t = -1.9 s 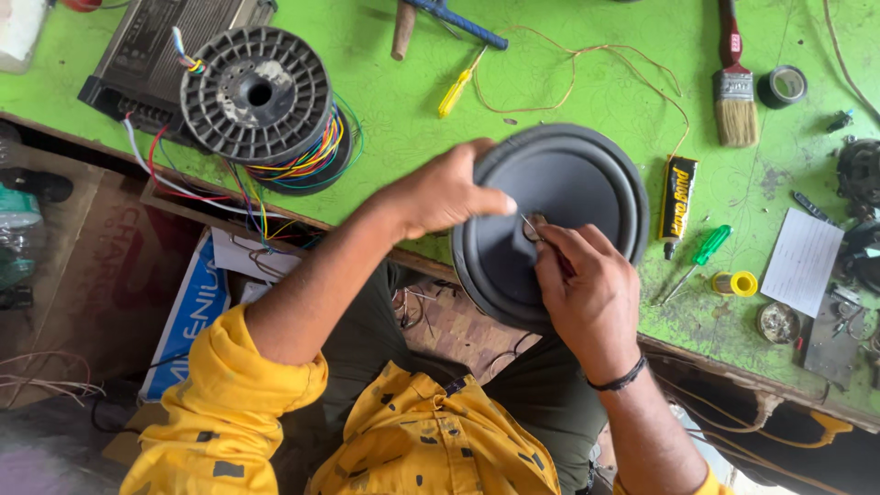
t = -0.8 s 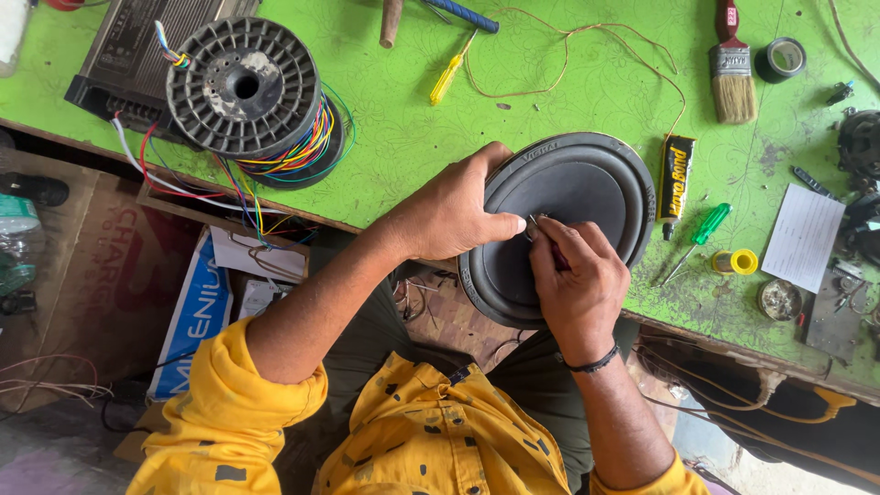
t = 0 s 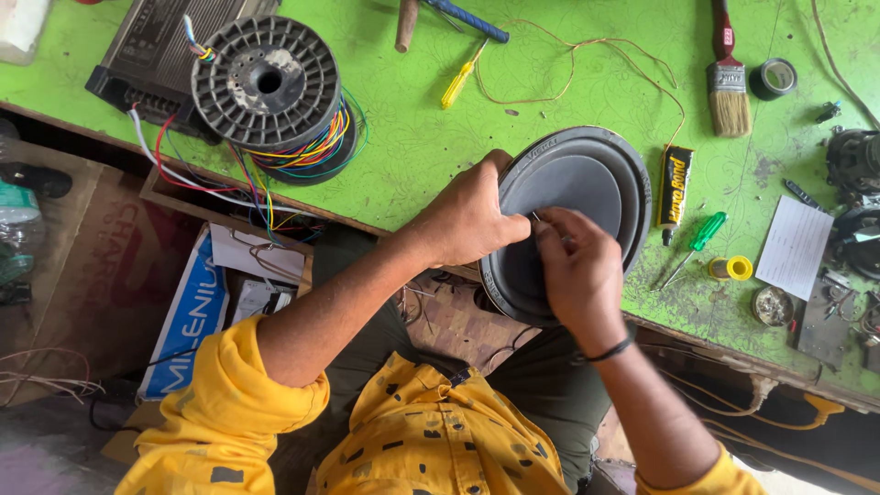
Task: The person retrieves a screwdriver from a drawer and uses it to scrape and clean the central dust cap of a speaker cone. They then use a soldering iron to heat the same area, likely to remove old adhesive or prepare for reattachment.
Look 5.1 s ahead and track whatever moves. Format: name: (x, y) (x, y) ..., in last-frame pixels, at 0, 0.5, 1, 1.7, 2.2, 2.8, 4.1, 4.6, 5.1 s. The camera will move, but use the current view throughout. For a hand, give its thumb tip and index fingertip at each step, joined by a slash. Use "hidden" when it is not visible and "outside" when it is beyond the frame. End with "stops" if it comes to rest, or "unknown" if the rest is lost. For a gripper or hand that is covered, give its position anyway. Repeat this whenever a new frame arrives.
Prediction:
round black speaker: (565, 226) (572, 216) (566, 212) (554, 187) (550, 174) (552, 186) (562, 212) stops
red-handled screwdriver: (549, 230) (558, 231) (547, 217) (583, 202) (644, 220) (637, 268) stops
thin copper lead wire: (588, 41) (588, 41) (588, 41) (588, 41) (588, 41) (588, 41) (512, 78) (508, 106) (500, 106)
left hand: (521, 219)/(509, 170) (535, 207)/(521, 162) (514, 211)/(509, 171) (513, 177)/(499, 147) (519, 108)/(522, 119) (465, 159)/(476, 155) (471, 248)/(476, 228) (494, 253)/(477, 241) (496, 253)/(496, 225)
right hand: (545, 224)/(543, 210) (548, 223)/(552, 208) (545, 215)/(545, 204) (591, 230)/(587, 202) (631, 254)/(643, 226) (672, 197)/(723, 177) (562, 221)/(564, 211) (558, 226)/(560, 217) (553, 227)/(548, 217)

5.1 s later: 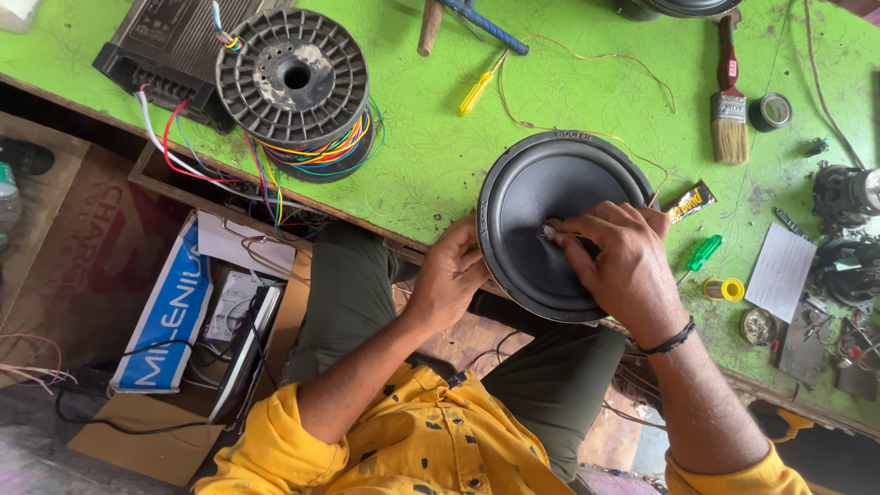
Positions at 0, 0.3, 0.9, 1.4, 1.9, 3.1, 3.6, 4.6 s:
round black speaker: (567, 226) (579, 226) (595, 233) (612, 240) (611, 242) (580, 219) stops
thin copper lead wire: (520, 121) (521, 122) (527, 123) (531, 124) (532, 126) (697, 215) (597, 217) (351, 274)
left hand: (502, 262)/(503, 235) (523, 250)/(531, 230) (546, 251)/(555, 234) (564, 237)/(579, 220) (559, 246)/(573, 234) (472, 201)/(475, 203) (267, 249)/(268, 250) (187, 276)/(178, 269)
right hand: (562, 241)/(557, 232) (562, 241)/(558, 230) (576, 248)/(574, 236) (592, 251)/(591, 239) (589, 255)/(592, 240) (826, 161)/(824, 142) (799, 196)/(799, 173) (578, 236)/(569, 224)

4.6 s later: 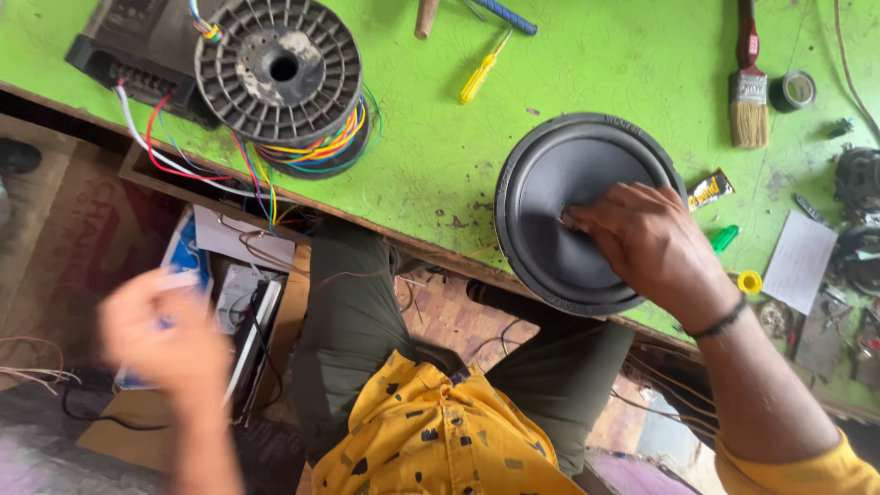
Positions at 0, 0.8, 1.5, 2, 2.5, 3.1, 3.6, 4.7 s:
thin copper lead wire: (351, 274) (452, 222) (399, 247) (407, 259) (370, 273) stops
left hand: (180, 279)/(171, 273) (412, 234)/(411, 224) (374, 256)/(370, 241) (386, 268)/(370, 243) (496, 246)/(498, 232) (494, 242)/(492, 240) stops
right hand: (588, 231)/(578, 218) (608, 217)/(608, 204) (579, 240)/(575, 220) (583, 229)/(575, 216) (582, 234)/(570, 218) (578, 229)/(571, 215) stops

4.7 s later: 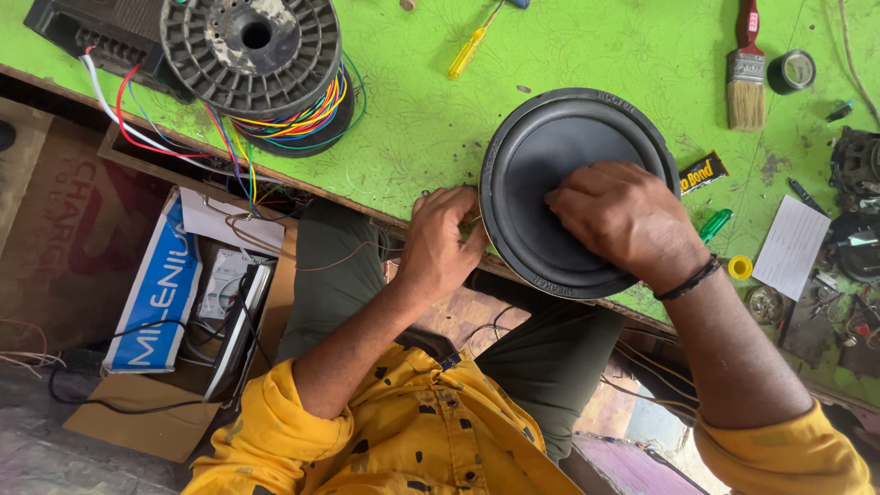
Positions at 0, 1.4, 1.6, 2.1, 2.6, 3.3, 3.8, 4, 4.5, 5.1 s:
thin copper lead wire: (355, 253) (354, 253) (355, 252) (356, 252) (354, 253) (354, 254) (355, 255) (355, 255) (355, 254) (329, 262)
left hand: (481, 225)/(478, 217) (483, 224)/(473, 222) (477, 226)/(472, 222) (480, 226)/(475, 219) (481, 223)/(474, 222) (477, 218)/(472, 216) (478, 217)/(480, 215) (477, 218)/(479, 216) (478, 216)/(477, 215) (476, 187)/(474, 191)
right hand: (561, 212)/(559, 202) (567, 212)/(560, 199) (558, 211)/(563, 203) (560, 211)/(559, 199) (563, 204)/(562, 197) (559, 213)/(552, 199) (563, 213)/(551, 198) (560, 213)/(551, 198) (626, 169)/(625, 156) (628, 243)/(671, 212)

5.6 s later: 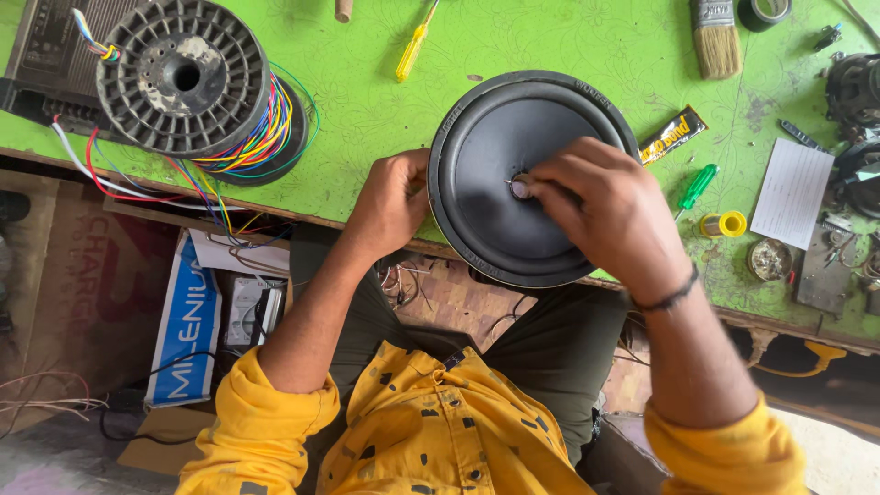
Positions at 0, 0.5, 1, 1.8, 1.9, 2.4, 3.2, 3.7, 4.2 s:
red-handled screwdriver: (626, 248) (626, 248) (626, 248) (758, 297) (777, 304) (879, 342) (826, 286) stops
thin copper lead wire: (296, 278) hidden hidden (264, 264) (263, 263) hidden hidden hidden hidden
right hand: (540, 185)/(538, 169) (723, 239)/(720, 249) (671, 225)/(678, 236) (627, 234)/(614, 217) (625, 236)/(614, 215) (830, 300)/(834, 299) (792, 257)/(800, 259) stops

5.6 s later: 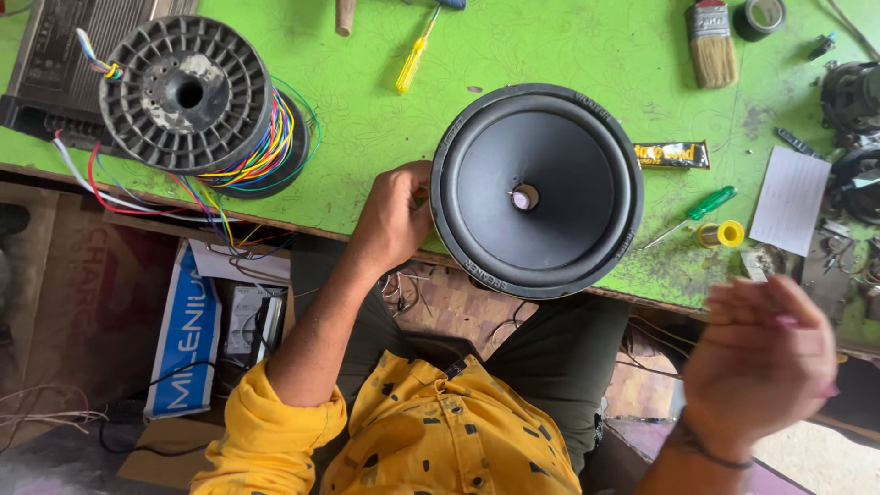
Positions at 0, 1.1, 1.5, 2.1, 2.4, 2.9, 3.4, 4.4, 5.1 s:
red-handled screwdriver: (787, 322) (552, 239) (553, 239) (552, 238) (555, 239) (551, 238) (554, 239) (553, 239) (681, 290)
right hand: (756, 307)/(771, 288) (530, 239)/(539, 217) (531, 240)/(540, 218) (529, 238)/(540, 217) (533, 236)/(546, 215) (529, 237)/(540, 216) (530, 237)/(543, 217) (530, 240)/(540, 219) (669, 257)/(686, 237)

